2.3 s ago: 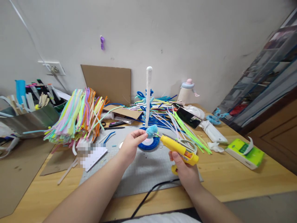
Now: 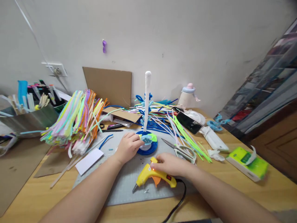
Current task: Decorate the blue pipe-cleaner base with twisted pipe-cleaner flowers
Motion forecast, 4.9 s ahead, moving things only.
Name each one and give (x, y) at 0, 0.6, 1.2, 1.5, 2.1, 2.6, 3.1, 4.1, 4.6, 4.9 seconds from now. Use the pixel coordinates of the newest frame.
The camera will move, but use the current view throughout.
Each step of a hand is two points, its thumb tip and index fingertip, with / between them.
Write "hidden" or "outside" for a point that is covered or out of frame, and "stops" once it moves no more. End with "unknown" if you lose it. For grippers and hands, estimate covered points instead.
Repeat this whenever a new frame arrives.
left hand: (142, 143)/(144, 145) (142, 142)/(144, 144) (140, 138)/(141, 137) (139, 139)/(140, 138) (142, 142)/(141, 140) (142, 142)/(142, 140) (142, 143)/(142, 141) (144, 144)/(145, 143) stops
right hand: (151, 165)/(157, 171) (152, 143)/(149, 141) (153, 142)/(149, 142) (152, 143)/(149, 145) (152, 143)/(149, 145) (152, 144)/(149, 144) (152, 143)/(149, 144) (152, 143)/(149, 143) (154, 142)/(151, 140) (150, 140)/(148, 137)

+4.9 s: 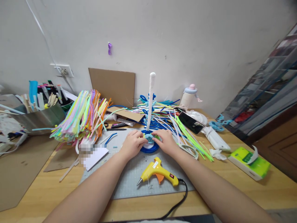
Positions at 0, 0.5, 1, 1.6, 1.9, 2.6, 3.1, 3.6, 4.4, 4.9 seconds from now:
yellow hot glue gun: (156, 170) (156, 170) (156, 170) (156, 170) (156, 170) (156, 170) (156, 170) (178, 156) (86, 174) (25, 174)
small round white lid: (124, 147) (124, 147) (124, 147) (124, 147) (124, 147) (124, 147) (124, 147) (119, 142) stops
left hand: (146, 142)/(149, 143) (146, 142)/(148, 143) (140, 134)/(139, 138) (143, 140)/(147, 137) (144, 140)/(146, 138) (140, 139)/(147, 139) (126, 145)/(122, 133) (123, 143)/(119, 133) (82, 205)/(82, 198) (24, 190)/(18, 200)
right hand: (153, 138)/(151, 135) (152, 140)/(151, 138) (158, 137)/(156, 133) (155, 141)/(150, 133) (154, 142)/(150, 135) (154, 139)/(152, 132) (168, 180)/(167, 173) (182, 170)/(178, 162) outside/(110, 194) (164, 151)/(162, 147)

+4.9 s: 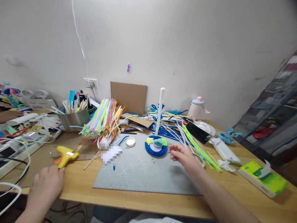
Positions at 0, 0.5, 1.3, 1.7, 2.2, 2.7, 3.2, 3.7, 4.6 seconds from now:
left hand: (63, 169)/(58, 176) (107, 160)/(105, 152) (157, 145)/(155, 140) (157, 145)/(154, 142) (157, 145)/(154, 142) (159, 146)/(159, 144) (159, 146)/(159, 146) (159, 147)/(159, 146) (155, 142)/(155, 140)
right hand: (171, 151)/(169, 149) (165, 142)/(162, 138) (162, 143)/(160, 140) (162, 141)/(161, 141) (162, 141)/(161, 141) (161, 141)/(160, 140) (161, 141)/(160, 140) (161, 141)/(160, 140) (162, 144)/(161, 139)

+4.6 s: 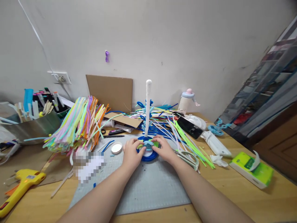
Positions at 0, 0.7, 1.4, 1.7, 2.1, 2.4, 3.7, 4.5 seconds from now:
left hand: (145, 147)/(144, 145) (147, 150)/(146, 148) (145, 151)/(146, 149) (144, 151)/(147, 147) (140, 148)/(145, 146) (140, 151)/(148, 147) stops
right hand: (153, 147)/(151, 142) (152, 145)/(150, 142) (152, 146)/(150, 142) (160, 144)/(155, 139) (158, 153)/(149, 150) (158, 154)/(148, 147) (156, 153)/(149, 148) (156, 153)/(149, 149)

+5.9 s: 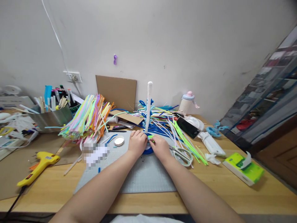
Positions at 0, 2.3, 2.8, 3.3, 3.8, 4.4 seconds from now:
yellow hot glue gun: (44, 163) hidden (132, 144) (135, 136) (137, 136) (139, 136)
right hand: (151, 141)/(150, 142) (150, 135)/(150, 137) (149, 133)/(150, 137) stops

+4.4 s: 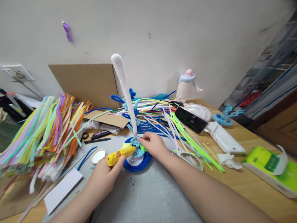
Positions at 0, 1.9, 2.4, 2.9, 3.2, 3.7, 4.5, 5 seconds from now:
yellow hot glue gun: (119, 155) hidden hidden hidden outside stops
light blue pipe-cleaner flower: (137, 148) (135, 154) (134, 155) (134, 156) (131, 156) (135, 155) stops
right hand: (138, 138)/(142, 144) (139, 154)/(137, 150) (139, 156)/(137, 152) (139, 155)/(137, 152) (138, 155)/(136, 152) (143, 151)/(137, 152) (140, 155)/(136, 152) (140, 155)/(137, 152)

